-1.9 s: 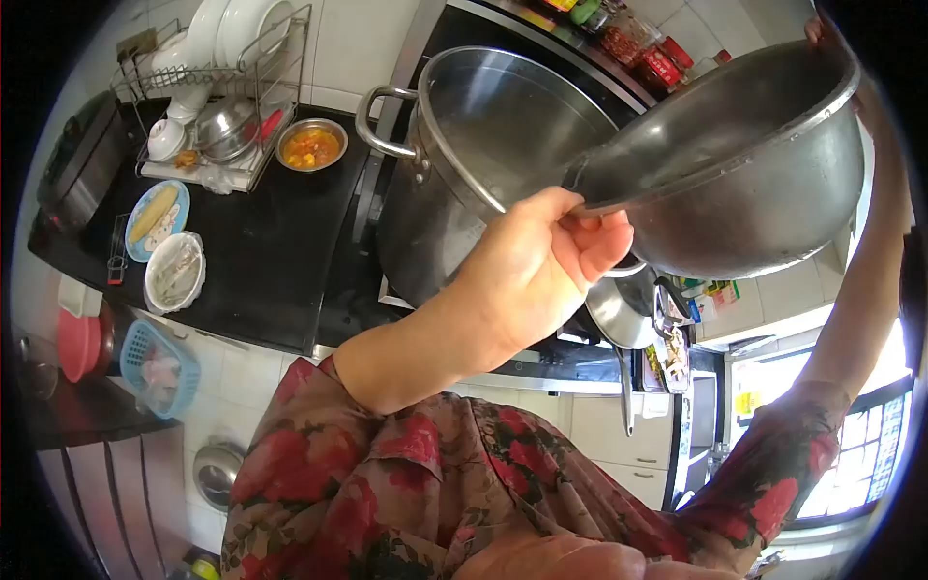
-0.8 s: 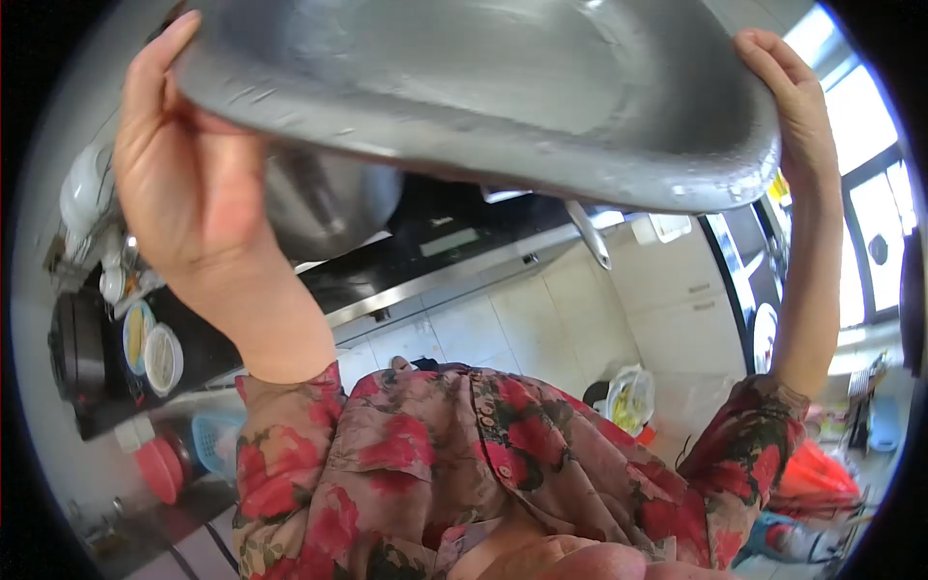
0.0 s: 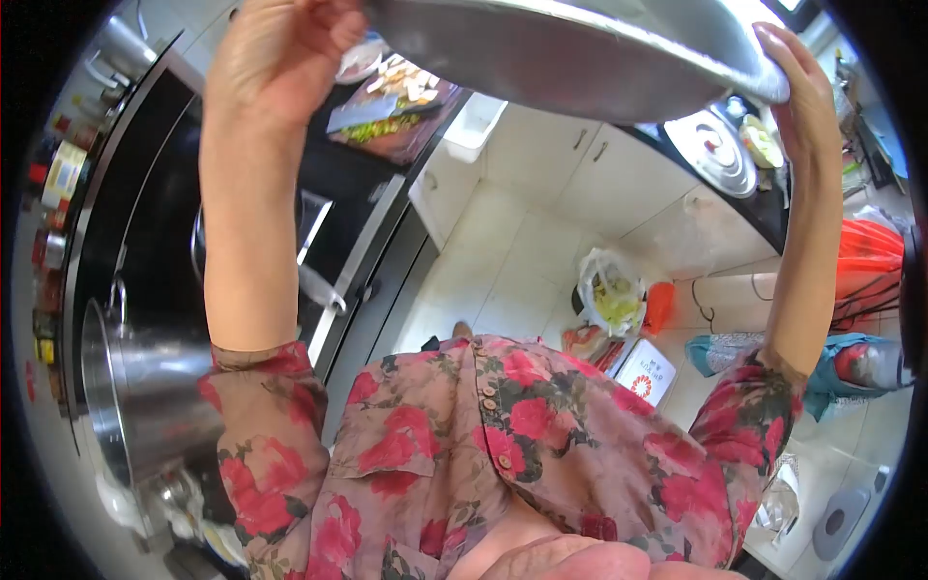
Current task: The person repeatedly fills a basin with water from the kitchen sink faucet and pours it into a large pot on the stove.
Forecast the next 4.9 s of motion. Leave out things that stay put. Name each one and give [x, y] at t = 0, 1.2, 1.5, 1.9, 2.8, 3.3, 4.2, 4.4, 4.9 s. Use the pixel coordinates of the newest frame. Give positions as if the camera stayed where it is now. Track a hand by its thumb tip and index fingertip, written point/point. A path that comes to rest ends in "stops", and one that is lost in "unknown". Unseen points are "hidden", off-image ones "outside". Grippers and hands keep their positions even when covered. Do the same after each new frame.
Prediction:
stainless steel basin: [573, 51] [536, 30] [540, 45] [551, 72] [542, 81] stops
left hand: outside [487, 27]/[485, 22] [507, 35]/[503, 28] [528, 59]/[521, 55] [629, 38]/[619, 47] [618, 41]/[618, 51] [619, 39]/[623, 50] [624, 39]/[623, 50] [567, 63]/[564, 65]
right hand: [768, 36]/[756, 23] [631, 36]/[629, 36] [632, 89]/[636, 83] [628, 106]/[632, 99] [629, 113]/[635, 111] stops

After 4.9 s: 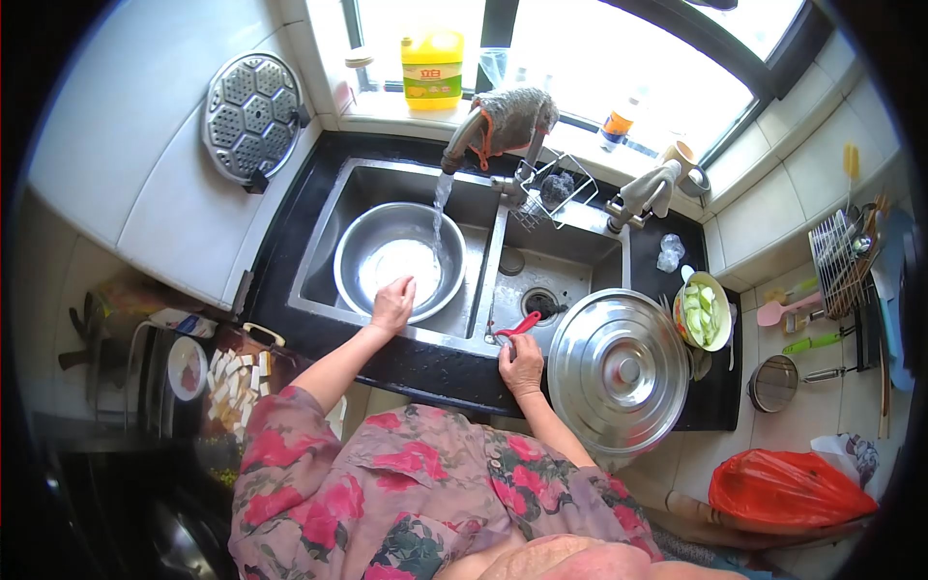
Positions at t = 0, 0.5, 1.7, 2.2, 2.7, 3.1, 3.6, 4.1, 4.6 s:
left hand: [413, 282]/[412, 278] [403, 295]/[397, 282] [489, 175]/[503, 187] [490, 175]/[503, 186] [491, 174]/[503, 185] [490, 175]/[505, 185] [503, 194]/[493, 195] [389, 301]/[383, 285] [372, 313]/[365, 305]

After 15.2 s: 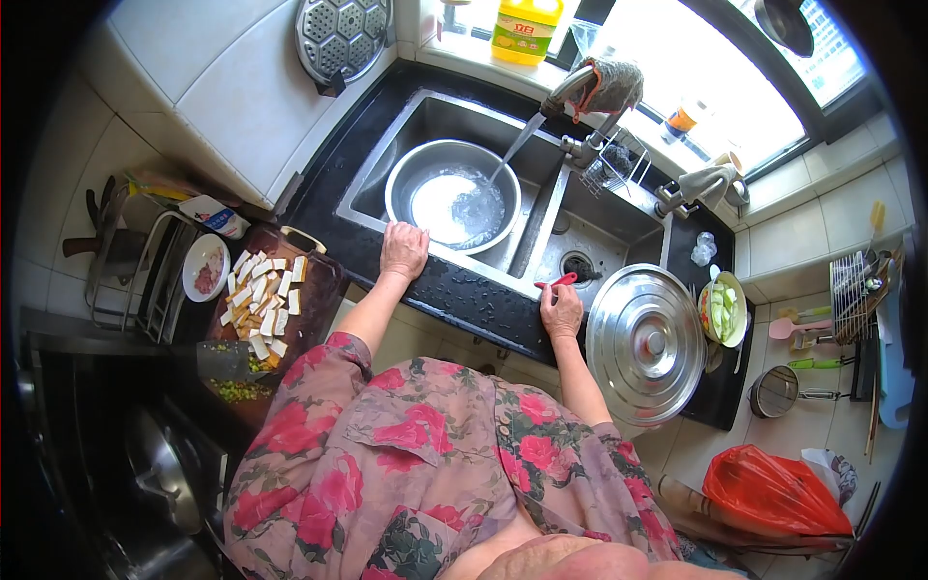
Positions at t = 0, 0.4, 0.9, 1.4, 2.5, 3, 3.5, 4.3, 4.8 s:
left hand: [428, 233]/[419, 239] [427, 233]/[419, 239] [474, 280]/[441, 247] [543, 287]/[533, 252] [440, 260]/[437, 241] stops
right hand: [546, 287]/[552, 292] [546, 287]/[552, 292] [547, 285]/[552, 292] [551, 284]/[553, 291] [519, 291]/[527, 279] [458, 325]/[466, 289] [534, 287]/[544, 287] [536, 285]/[541, 294] unknown

